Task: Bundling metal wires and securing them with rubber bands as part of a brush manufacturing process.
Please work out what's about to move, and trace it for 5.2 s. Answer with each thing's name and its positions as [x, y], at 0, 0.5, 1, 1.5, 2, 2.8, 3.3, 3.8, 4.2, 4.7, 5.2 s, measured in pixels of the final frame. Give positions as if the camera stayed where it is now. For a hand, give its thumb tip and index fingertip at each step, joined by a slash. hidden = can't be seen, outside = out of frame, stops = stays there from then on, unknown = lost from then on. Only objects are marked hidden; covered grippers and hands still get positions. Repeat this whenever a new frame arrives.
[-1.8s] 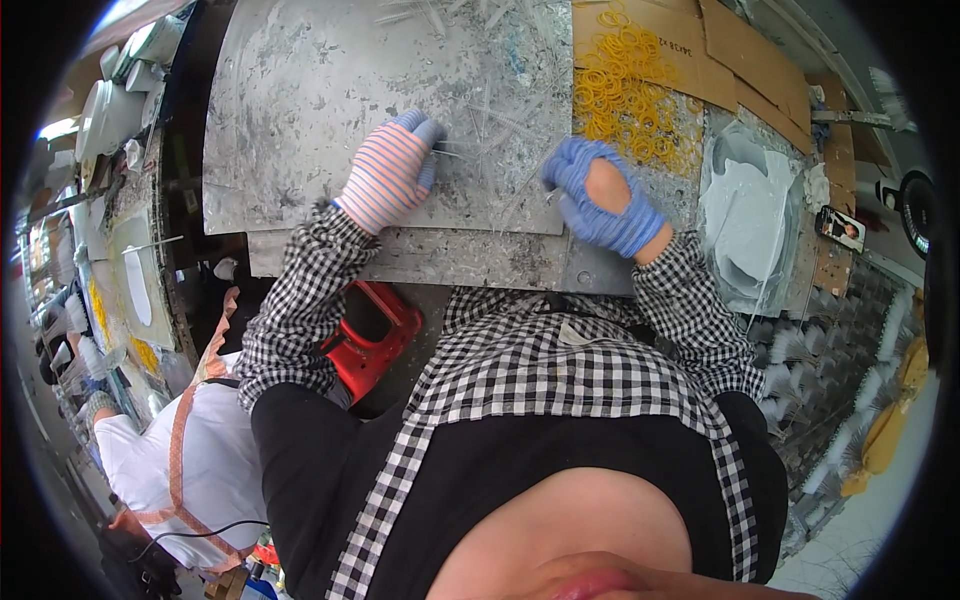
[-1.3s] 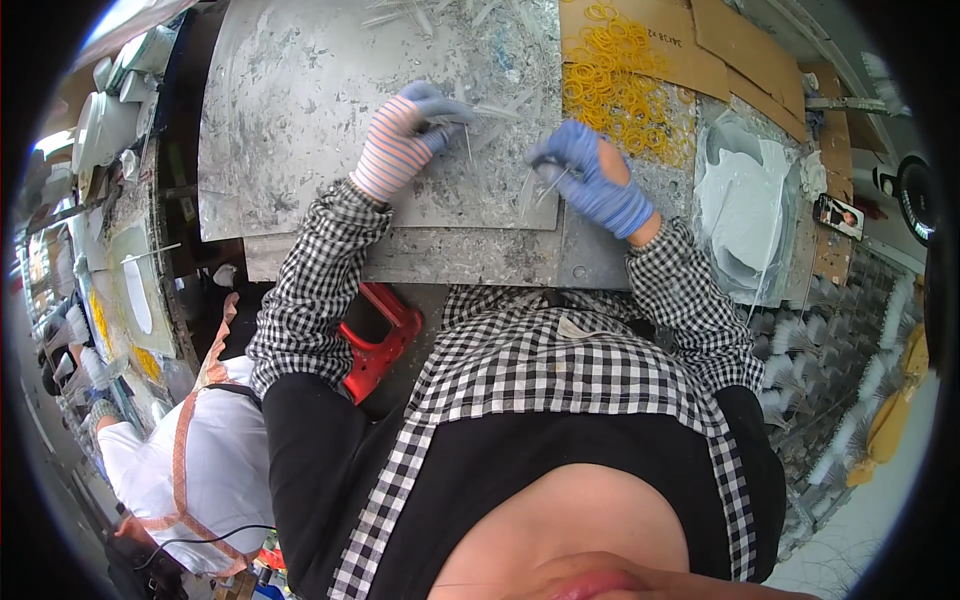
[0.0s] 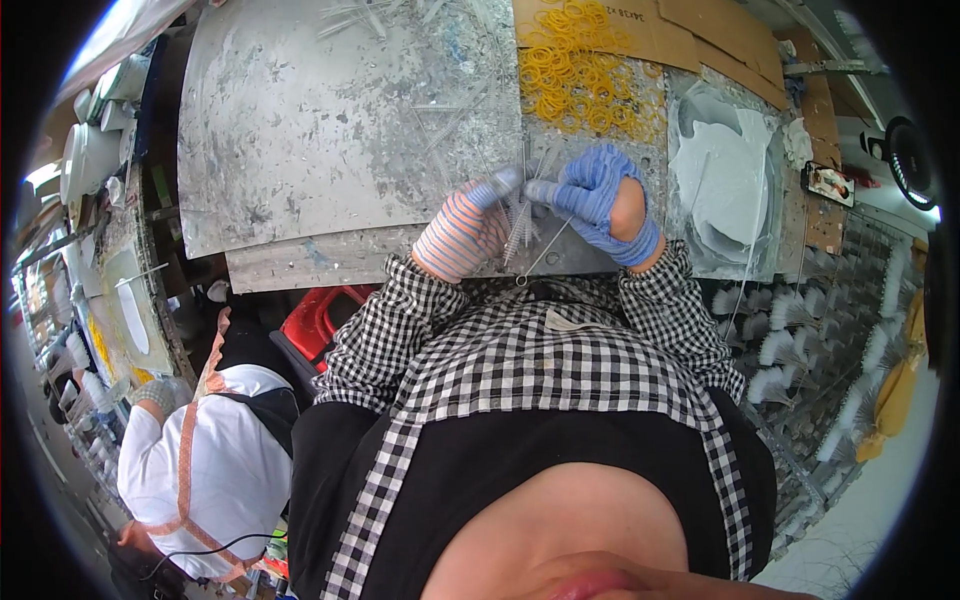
bundle of thin wire brushes: [521, 210] [528, 194] [465, 187] [482, 88] [424, 117] [413, 120] [403, 123] [345, 227] [366, 89] outside [353, 84]
yellow rubber band: hidden hidden hidden hidden hidden hidden hidden hidden outside [409, 17] [394, 62]
left hand: [509, 175]/[539, 171] [536, 189]/[539, 153] [461, 169]/[477, 155] [499, 104]/[461, 60] [406, 140]/[397, 113] [506, 118]/[504, 79] [368, 99]/[388, 73] [312, 183]/[323, 160] [378, 86]/[378, 51] outside [343, 105]/[327, 67]
right hand: [547, 202]/[537, 195] [546, 202]/[548, 189] [488, 224]/[499, 207] [496, 36]/[508, 25] [479, 53]/[495, 38] [434, 103]/[415, 64] [519, 31]/[481, 8] [434, 158]/[435, 144] [485, 101]/[485, 92] outside [413, 74]/[399, 37]

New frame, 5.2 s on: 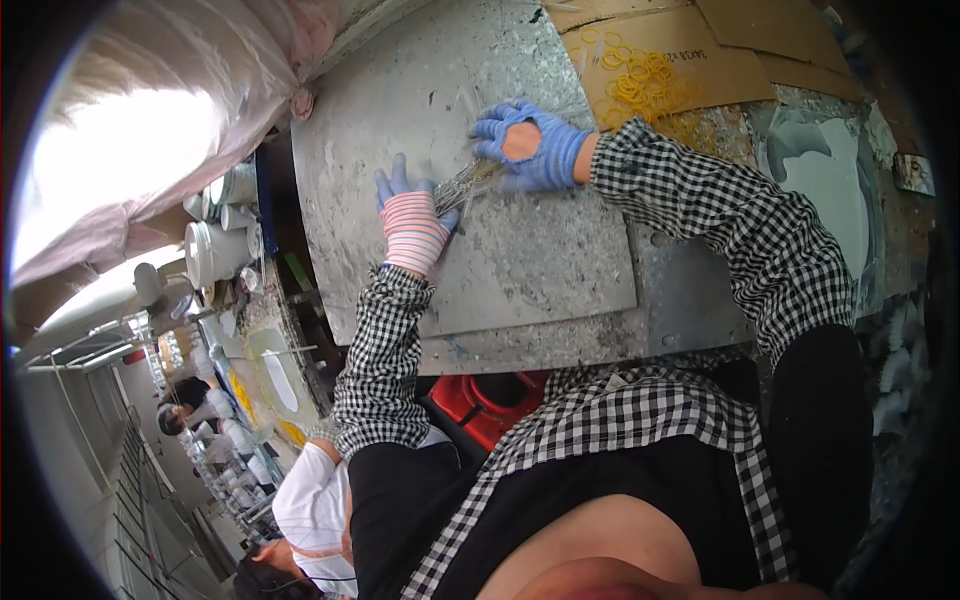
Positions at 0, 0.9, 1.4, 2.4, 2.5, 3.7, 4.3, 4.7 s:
bundle of thin wire brushes: [454, 189] [485, 272] [567, 319] [530, 290] [530, 291] [609, 352] [632, 339] [627, 355]
yellow rubber band: [483, 171] [501, 143] stops
left hand: [451, 209]/[427, 177] [494, 256]/[492, 238] [574, 285]/[589, 257] [500, 260]/[512, 246] [501, 265]/[512, 246] [628, 381]/[648, 346] [652, 347]/[661, 323] [648, 373]/[657, 355]
right hand: [505, 177]/[481, 141] [516, 191]/[493, 185] [590, 337]/[575, 324] [588, 319]/[591, 312] [590, 322]/[592, 315] [657, 284]/[650, 273] [655, 338]/[633, 299] [625, 302]/[606, 280]

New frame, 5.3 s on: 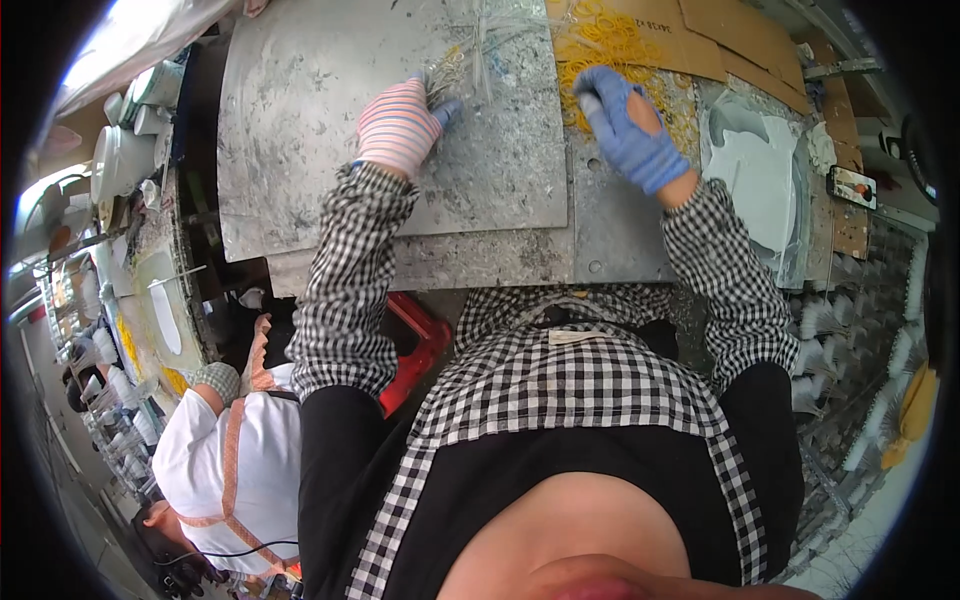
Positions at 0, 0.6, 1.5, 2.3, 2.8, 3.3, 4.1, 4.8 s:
bundle of thin wire brushes: [441, 82] [478, 52] [367, 117] [412, 152] [417, 119] [432, 128] [408, 142] [366, 139]
small bunch of wire brushes: [485, 51] [511, 23] [465, 84] [470, 71] [465, 82] [484, 74] [451, 112] [493, 88]
left hand: [449, 111]/[424, 100] [490, 76]/[450, 65] [384, 133]/[359, 119] [406, 161]/[398, 130] [429, 136]/[393, 130] [438, 144]/[408, 132] [409, 162]/[389, 137] [379, 152]/[353, 142]
right hand: [590, 101]/[586, 95] [561, 45]/[543, 22] [500, 83]/[490, 71] [478, 44]/[482, 32] [445, 62]/[467, 59] [477, 32]/[487, 21] [457, 116]/[452, 108] [505, 68]/[508, 50]

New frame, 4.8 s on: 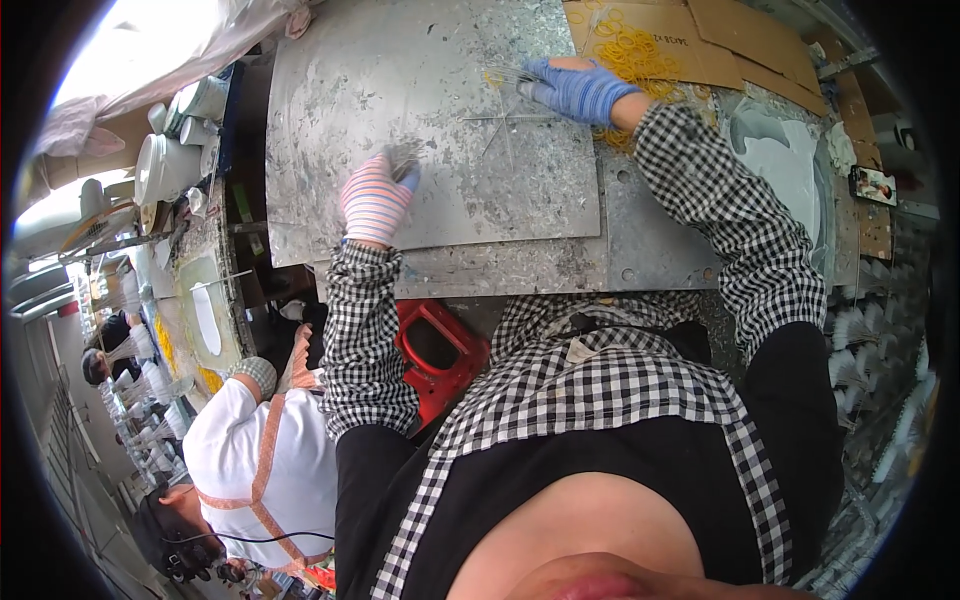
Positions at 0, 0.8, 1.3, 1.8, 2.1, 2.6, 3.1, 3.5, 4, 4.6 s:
bundle of thin wire brushes: [402, 159] [443, 175] [449, 170] [452, 165] [446, 176] [450, 183] [456, 93] outside [436, 14] [527, 141]
small bunch of wire brushes: [518, 108] [551, 106] [510, 92] [513, 103] [523, 87] [581, 34] outside outside outside [603, 166]
left hand: [415, 171]/[390, 162] [447, 188]/[425, 167] [449, 186]/[427, 166] [449, 187]/[428, 166] [448, 191]/[428, 171] [449, 200]/[430, 176] [444, 90]/[456, 65] outside [465, 16]/[463, 5] [550, 127]/[537, 107]
right hand: [528, 89]/[530, 71] [567, 104]/[584, 89] [520, 107]/[513, 76] [520, 131]/[523, 100] [537, 97]/[534, 78] [603, 26]/[598, 21] outside outside outside [572, 161]/[576, 175]

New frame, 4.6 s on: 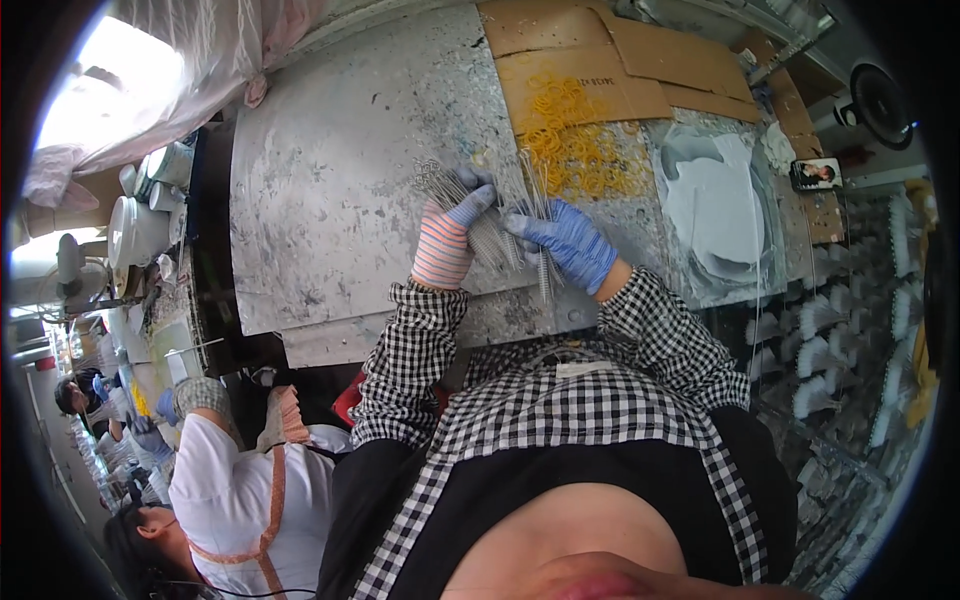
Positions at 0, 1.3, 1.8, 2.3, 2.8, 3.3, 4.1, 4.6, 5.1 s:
bundle of thin wire brushes: [468, 207] [592, 249] [591, 274] [590, 299] [590, 303] stops
single thin wire brush: [694, 214] [694, 214] [694, 214] [694, 214] [694, 214] [698, 225] [703, 229] [698, 229] [725, 248]
left hand: [488, 193]/[475, 174] [613, 250]/[617, 227] [621, 295]/[626, 259] [603, 285]/[609, 278] [600, 282]/[607, 279] [603, 287]/[611, 278] stops
right hand: [508, 221]/[514, 232] [594, 260]/[593, 228] [583, 291]/[569, 254] [692, 275]/[698, 269] [681, 269]/[689, 270] [678, 265]/[690, 272] [694, 275]/[698, 276] [681, 275]/[688, 278] [721, 281]/[729, 285]

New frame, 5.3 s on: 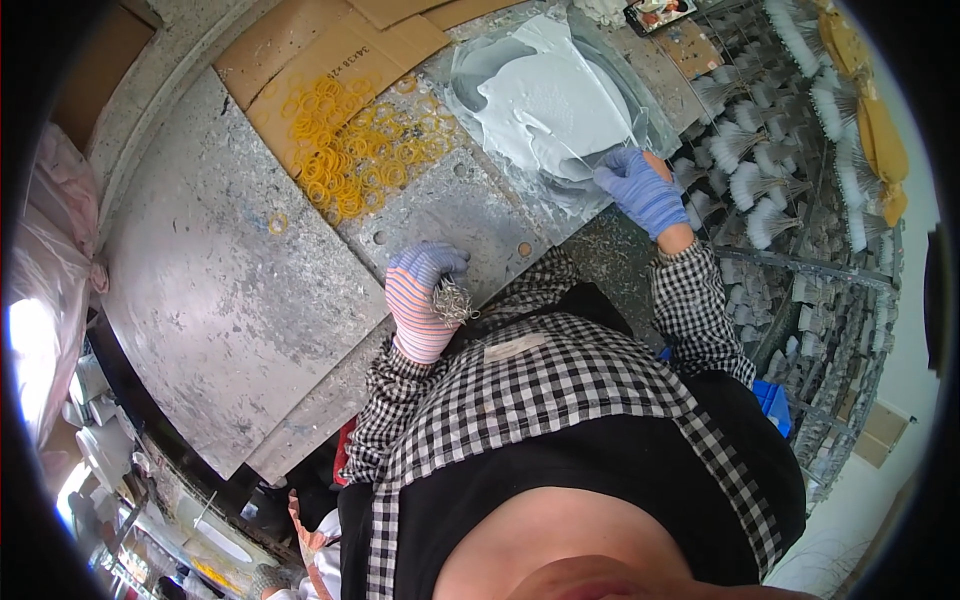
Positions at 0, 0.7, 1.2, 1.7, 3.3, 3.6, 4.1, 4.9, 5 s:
bundle of thin wire brushes: [451, 301] [433, 280] [338, 380] [318, 415] [325, 324] [453, 252] [557, 330] [690, 290] [698, 294]
single thin wire brush: [558, 141] [554, 181] [124, 348] hidden hidden hidden hidden hidden hidden
left hand: [455, 268]/[458, 265] [444, 257]/[442, 252] [327, 356]/[323, 358] [315, 376]/[308, 378] [322, 306]/[313, 283] [453, 227]/[492, 194] [553, 312]/[574, 303] [695, 316]/[700, 288] [704, 318]/[708, 296]
right hand: [598, 172]/[608, 170] [582, 133]/[577, 141] [147, 320]/[164, 313] [158, 287]/[165, 268] [252, 56]/[245, 54] [496, 250]/[475, 232] [581, 302]/[560, 280] [666, 292]/[685, 278] [675, 295]/[686, 283]

